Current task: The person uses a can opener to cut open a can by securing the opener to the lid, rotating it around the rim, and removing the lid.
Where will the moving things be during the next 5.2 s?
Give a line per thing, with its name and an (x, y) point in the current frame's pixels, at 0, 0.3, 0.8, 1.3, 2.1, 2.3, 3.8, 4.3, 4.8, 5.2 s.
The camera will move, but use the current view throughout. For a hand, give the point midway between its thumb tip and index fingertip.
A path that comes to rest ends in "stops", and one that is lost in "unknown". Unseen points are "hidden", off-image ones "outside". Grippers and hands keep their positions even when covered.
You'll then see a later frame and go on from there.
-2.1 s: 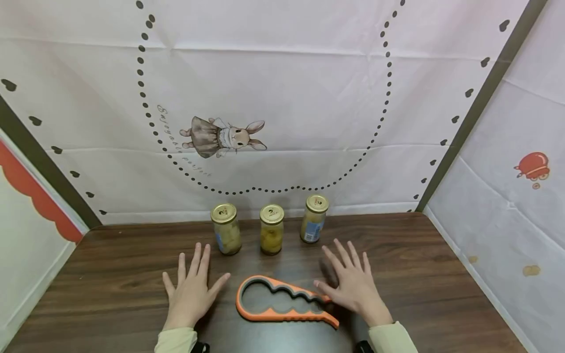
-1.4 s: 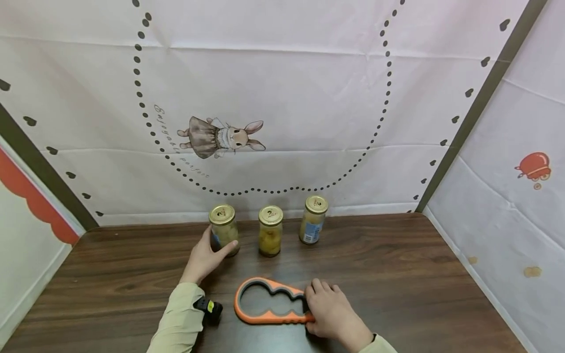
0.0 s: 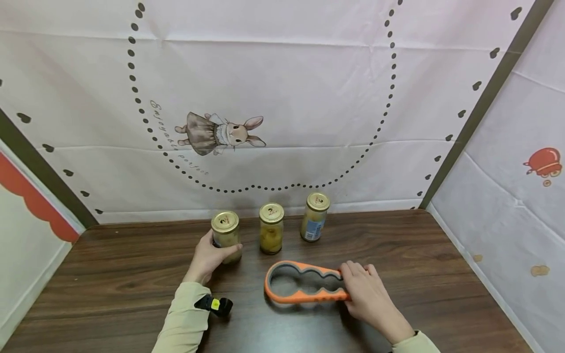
orange jar opener: (308, 282) (320, 266) (323, 244) (293, 234) (275, 244) (275, 247) (283, 256) (284, 262) (294, 244) (319, 234)
glass jar of pale fruit: (228, 241) (228, 246) (240, 259) (260, 265) (279, 269) (279, 272) hidden hidden (278, 283) (264, 269)
gold jar lid: (225, 222) (226, 227) (238, 240) (261, 242) (280, 245) (280, 246) (284, 254) (288, 257) (299, 240) (321, 233)
left hand: (224, 235) (226, 241) (238, 254) (259, 261) (277, 261) (278, 261) unknown
right hand: (333, 284) (343, 273) (346, 253) (322, 239) (305, 246) (304, 249) (310, 250) (304, 240) (312, 233) (336, 234)

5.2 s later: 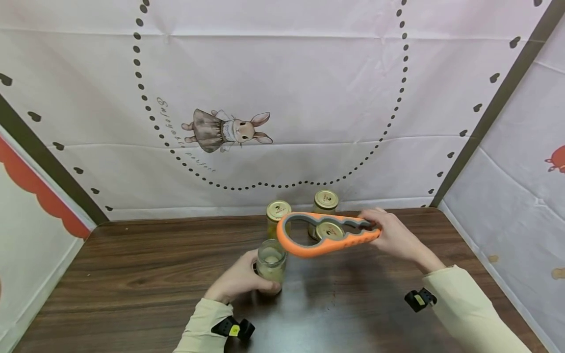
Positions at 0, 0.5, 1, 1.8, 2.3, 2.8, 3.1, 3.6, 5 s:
orange jar opener: (327, 232) (344, 239) (348, 246) (350, 253) (349, 255) (346, 251) (343, 253) (329, 255) (285, 258)
glass jar of pale fruit: (271, 268) (250, 252) (239, 237) (235, 222) (235, 215) stops
gold jar lid: (329, 231) (345, 238) (349, 245) (351, 253) (350, 255) (347, 251) (344, 253) (331, 255) (287, 258)
left hand: (270, 272) (249, 252) (238, 237) (233, 222) (230, 213) (218, 223) (213, 234) (226, 243) (283, 243)
right hand: (344, 232) (361, 242) (366, 251) (368, 257) (368, 260) (368, 258) (365, 260) (352, 261) (308, 261)

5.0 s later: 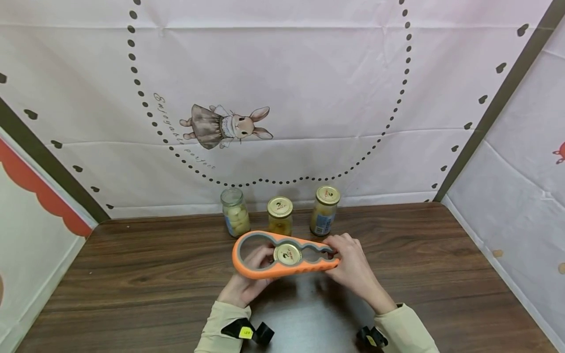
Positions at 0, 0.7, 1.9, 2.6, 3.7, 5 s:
orange jar opener: (286, 255) (286, 255) (319, 253) (333, 255) (339, 254) (346, 256)
gold jar lid: (288, 255) (286, 255) (271, 258) (245, 258) (245, 254) (238, 253)
left hand: (284, 240) (274, 243) (259, 248) (239, 251) (239, 252) (269, 227)
right hand: (310, 258) (308, 260) (335, 263) (350, 265) (356, 264) (362, 266)

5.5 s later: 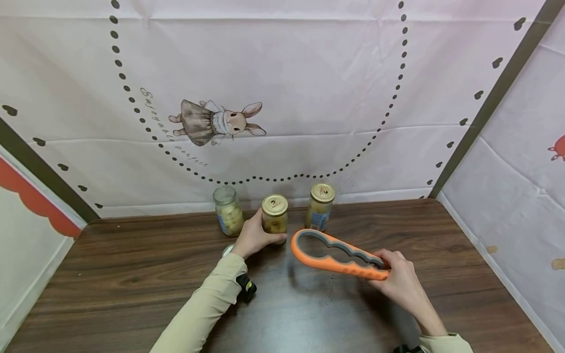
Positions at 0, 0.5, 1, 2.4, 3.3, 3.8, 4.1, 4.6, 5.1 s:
orange jar opener: (340, 256) (342, 255) (349, 244) (294, 240) (291, 256) (293, 268) (297, 277) (315, 238) (338, 237)
glass jar of yellow fruit: (275, 224) (275, 225) (275, 234) (293, 264) (293, 277) (298, 293) (294, 291) (288, 288) (276, 262)
gold jar lid: (275, 205) (275, 205) (274, 215) (295, 239) (293, 254) (296, 262) (299, 272) (317, 236) (337, 236)
left hand: (269, 223) (270, 225) (272, 233) (289, 257) (296, 260) (302, 274) unknown
right hand: (356, 266) (358, 265) (365, 258) (319, 242) (315, 246) (316, 249) (316, 253) (334, 240) (356, 250)

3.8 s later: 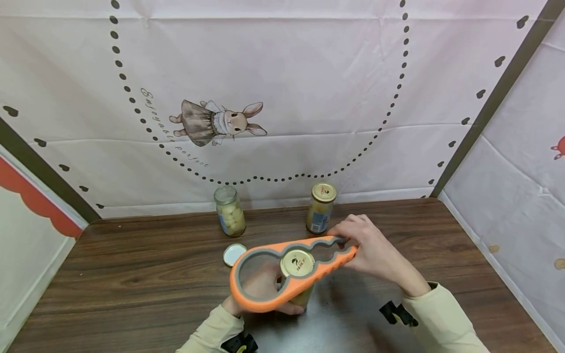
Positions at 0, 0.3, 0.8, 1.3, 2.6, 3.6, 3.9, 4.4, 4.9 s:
orange jar opener: (294, 269) (298, 277) (316, 238) (339, 237) (349, 247) (356, 249) (359, 250) (354, 253) (351, 255)
glass jar of yellow fruit: (299, 293) (295, 291) (289, 288) (277, 262) (273, 230) (272, 211) (272, 205) stops
gold jar lid: (298, 263) (300, 272) (318, 236) (338, 236) (348, 245) (354, 247) (356, 248) (353, 251) (350, 253)
right hand: (317, 250) (317, 253) (336, 240) (358, 250) (365, 261) (370, 267) (372, 269) (371, 271) (368, 272)

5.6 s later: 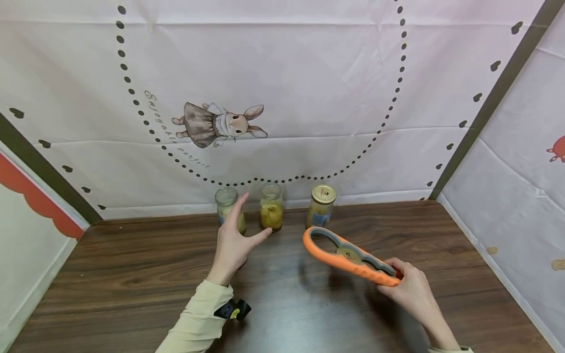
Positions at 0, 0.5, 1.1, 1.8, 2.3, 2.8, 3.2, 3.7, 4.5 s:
orange jar opener: (350, 258) (339, 261) (322, 262) (313, 262) (310, 263) (307, 263) (309, 262) (319, 258) (338, 261)
gold jar lid: (349, 256) (338, 260) (322, 261) (313, 262) (311, 263) (308, 264) (304, 264) (300, 277) (286, 254)
left hand: (249, 211) (246, 230) (269, 248) (305, 248) (294, 252) (291, 252) (289, 252) (287, 257) (281, 249)
right hand: (366, 275) (356, 277) (341, 273) (332, 272) (330, 273) (327, 272) (326, 272) (335, 272) (354, 278)

